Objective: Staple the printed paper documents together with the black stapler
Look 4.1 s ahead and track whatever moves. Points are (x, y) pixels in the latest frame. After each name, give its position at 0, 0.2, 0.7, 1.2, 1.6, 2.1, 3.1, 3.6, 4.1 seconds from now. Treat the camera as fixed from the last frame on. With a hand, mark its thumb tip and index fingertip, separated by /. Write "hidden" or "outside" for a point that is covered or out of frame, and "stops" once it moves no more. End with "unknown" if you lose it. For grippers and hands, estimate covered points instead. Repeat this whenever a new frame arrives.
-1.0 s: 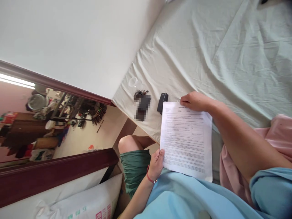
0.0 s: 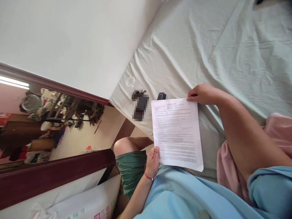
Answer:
stack of printed paper documents: (176, 132) (177, 133) (184, 135) (187, 137) (186, 137) (193, 132) (191, 133) (192, 133) (194, 133)
left hand: (158, 146)/(163, 148) (158, 146)/(163, 149) (160, 149)/(163, 156) (162, 148)/(166, 151) (160, 148)/(164, 154) (166, 148)/(167, 156) (163, 151)/(163, 161) (174, 159)/(177, 154) (170, 158)/(174, 155)
right hand: (189, 100)/(192, 103) (190, 100)/(192, 103) (183, 100)/(185, 103) (176, 102)/(176, 106) (175, 102)/(176, 105) (182, 96)/(182, 101) (180, 98)/(180, 102) (183, 97)/(183, 101) (183, 97)/(184, 101)

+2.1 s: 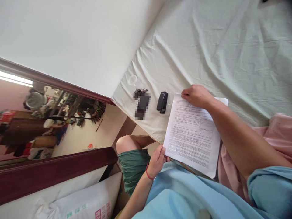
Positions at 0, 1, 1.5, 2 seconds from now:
left hand: (167, 147)/(168, 154) (164, 150)/(163, 159) (174, 158)/(177, 153) (171, 157)/(175, 154)

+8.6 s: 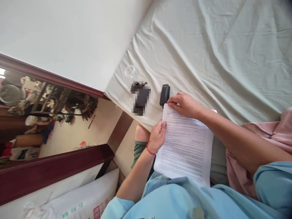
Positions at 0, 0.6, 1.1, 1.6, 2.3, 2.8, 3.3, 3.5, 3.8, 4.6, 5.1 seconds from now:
stack of printed paper documents: (185, 143) (187, 143) (183, 143) (178, 142) (178, 141) (178, 140) (179, 140) (179, 140) (180, 140) (195, 139) (201, 120)
left hand: (167, 121)/(166, 129) (168, 121)/(165, 130) (164, 121)/(163, 128) (163, 118)/(161, 124) (163, 118)/(161, 124) (163, 115)/(161, 122) (164, 116)/(162, 122) (163, 116)/(161, 123) (162, 117)/(161, 124) (176, 112)/(173, 120) (175, 119)/(171, 129)
right hand: (170, 103)/(168, 107) (171, 103)/(171, 108) (173, 105)/(167, 103) (173, 107)/(169, 107) (172, 107)/(170, 110) (173, 104)/(170, 106) (177, 106)/(160, 103) (176, 106)/(161, 105) (175, 106)/(160, 104) (188, 100)/(188, 105) (196, 81)/(191, 87)

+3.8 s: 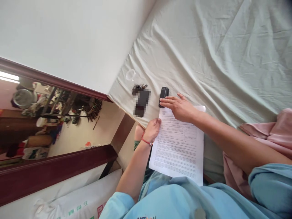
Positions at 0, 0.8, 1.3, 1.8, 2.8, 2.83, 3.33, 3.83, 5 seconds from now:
stack of printed paper documents: (179, 141) (193, 140) (198, 121) (200, 120) (203, 114) (202, 114) (199, 115) (197, 111) (193, 110)
left hand: (161, 119)/(160, 125) (174, 113)/(172, 122) (173, 121)/(170, 130) (171, 123)/(168, 131) (171, 124)/(172, 127) (170, 124)/(172, 127) (169, 125)/(171, 127) (168, 124)/(170, 126) (167, 123)/(168, 126)
right hand: (173, 108)/(159, 106) (186, 101)/(186, 107) (193, 83)/(189, 89) (195, 81)/(190, 84) (198, 76)/(194, 78) (198, 77)/(194, 78) (197, 77)/(195, 78) (195, 73)/(191, 77) (209, 74)/(209, 76)

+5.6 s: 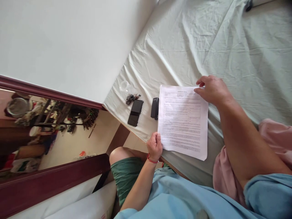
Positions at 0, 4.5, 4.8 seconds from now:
right hand: (197, 89)/(195, 87) (186, 119)/(180, 120) (197, 77)/(197, 81)

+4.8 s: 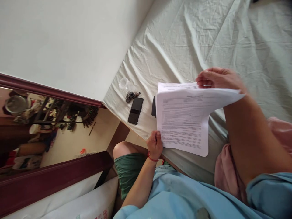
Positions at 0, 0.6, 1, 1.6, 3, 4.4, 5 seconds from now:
stack of printed paper documents: (183, 117) (184, 117) (185, 122) (191, 133) (188, 143) (178, 152) (176, 152)
left hand: (158, 132)/(160, 135) (159, 133)/(161, 136) (158, 139)/(160, 143) (162, 144)/(162, 152) (163, 127)/(165, 134) (157, 135)/(156, 138) (157, 132)/(157, 135)
right hand: (201, 73)/(200, 78) (187, 83)/(183, 79) (186, 86)/(182, 84) (179, 94)/(178, 97) (169, 104)/(171, 110) (164, 117)/(161, 119) (163, 113)/(155, 112)

